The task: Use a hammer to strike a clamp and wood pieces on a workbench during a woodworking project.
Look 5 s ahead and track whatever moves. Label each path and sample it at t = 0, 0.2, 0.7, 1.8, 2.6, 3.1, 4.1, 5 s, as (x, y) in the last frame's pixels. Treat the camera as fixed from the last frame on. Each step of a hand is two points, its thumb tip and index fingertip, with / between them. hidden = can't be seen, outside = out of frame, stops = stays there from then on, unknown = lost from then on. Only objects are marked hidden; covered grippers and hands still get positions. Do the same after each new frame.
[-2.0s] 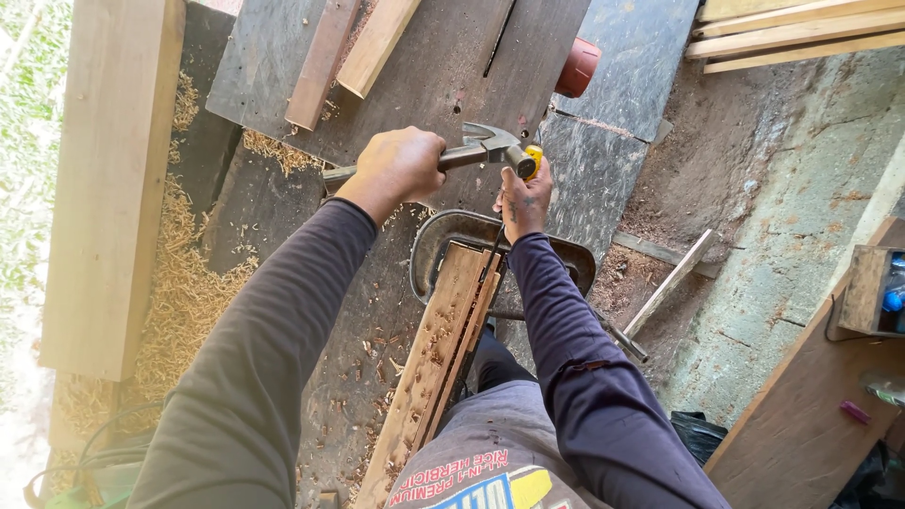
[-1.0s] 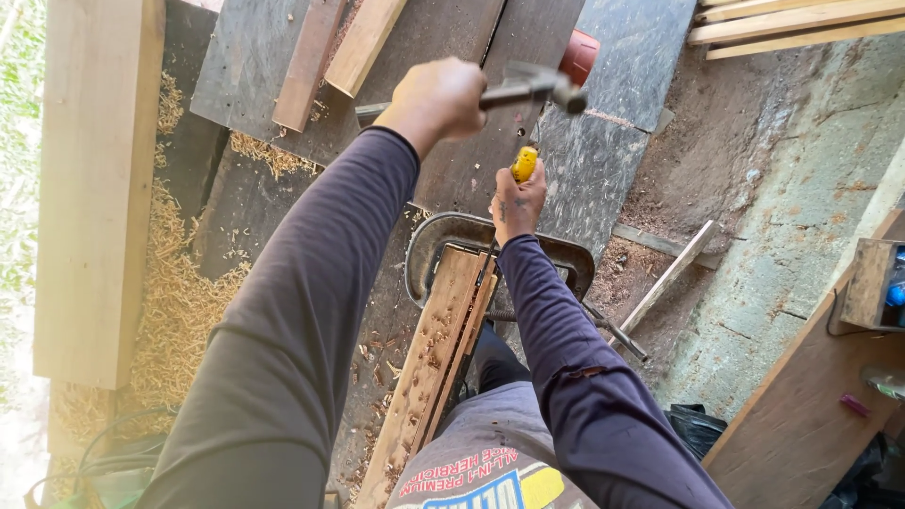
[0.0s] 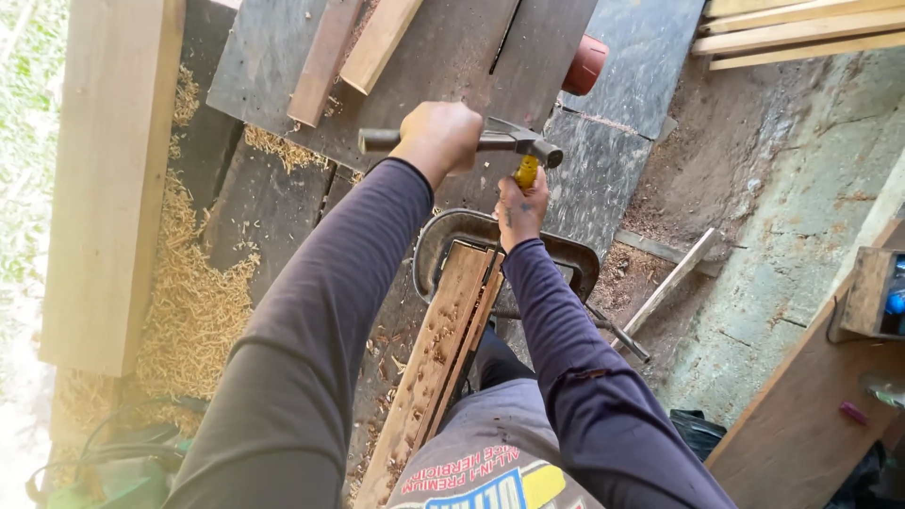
metal claw hammer: (488, 140) (492, 119) (491, 140) (332, 393) (354, 414) (361, 366) (400, 300) (508, 107)
yellow-handled chisel: (520, 191) (521, 192) (518, 191) (544, 202) (525, 180) (525, 182) (521, 184) (520, 196)
left hand: (456, 148)/(461, 142) (459, 145)/(464, 136) (460, 155)/(465, 141) (347, 402)/(340, 409) (364, 432)/(354, 426) (368, 378)/(361, 379) (393, 320)/(386, 311) (479, 131)/(479, 127)
right hand: (505, 180)/(516, 176) (505, 179)/(519, 176) (502, 179)/(513, 177) (534, 170)/(537, 186) (511, 143)/(522, 158) (512, 150)/(521, 166) (505, 156)/(513, 172) (505, 170)/(512, 185)

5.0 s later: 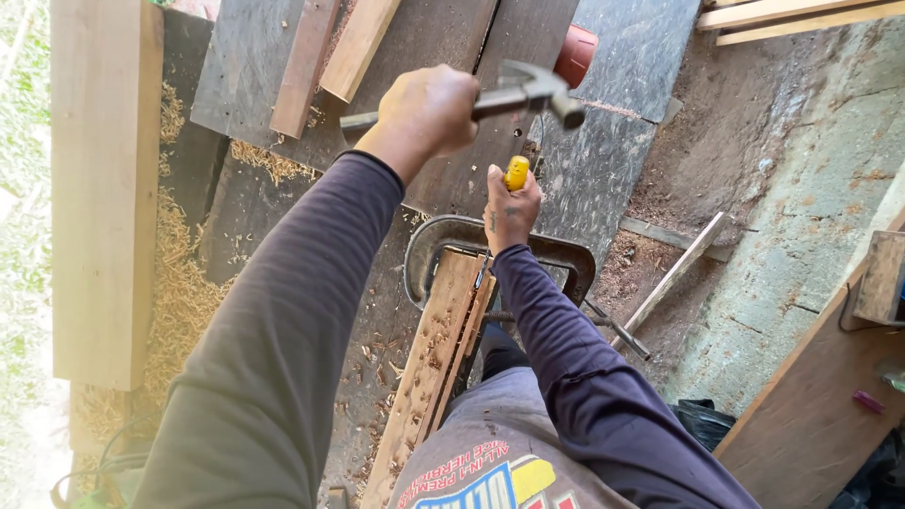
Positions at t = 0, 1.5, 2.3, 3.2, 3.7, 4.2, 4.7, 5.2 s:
metal claw hammer: (489, 103) (379, 219) (397, 216) (480, 143) (482, 121) (482, 99) (474, 135) (475, 90)
left hand: (460, 130)/(461, 125) (367, 241)/(365, 232) (388, 238)/(380, 226) (456, 160)/(456, 149) (448, 138)/(453, 136) (456, 125)/(457, 119) (450, 134)/(453, 130) (454, 113)/(457, 105)

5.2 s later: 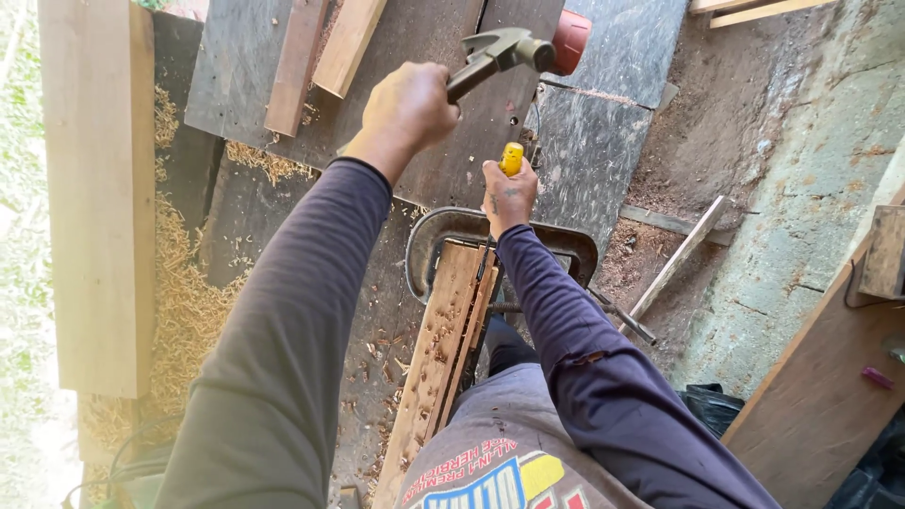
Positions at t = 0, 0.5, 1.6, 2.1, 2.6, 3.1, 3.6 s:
metal claw hammer: (464, 81) (388, 159) (403, 177) (419, 163) (467, 123) (474, 112) (462, 116)
left hand: (443, 105)/(447, 97) (377, 178)/(375, 171) (389, 199)/(383, 193) (401, 182)/(400, 177) (434, 131)/(439, 124) (444, 138)/(447, 129) (429, 149)/(437, 135)
right hand: (489, 162)/(499, 169) (500, 143)/(509, 152) (478, 151)/(490, 159) (484, 148)/(496, 158) (486, 162)/(493, 168) (495, 161)/(504, 166) (483, 160)/(491, 165)

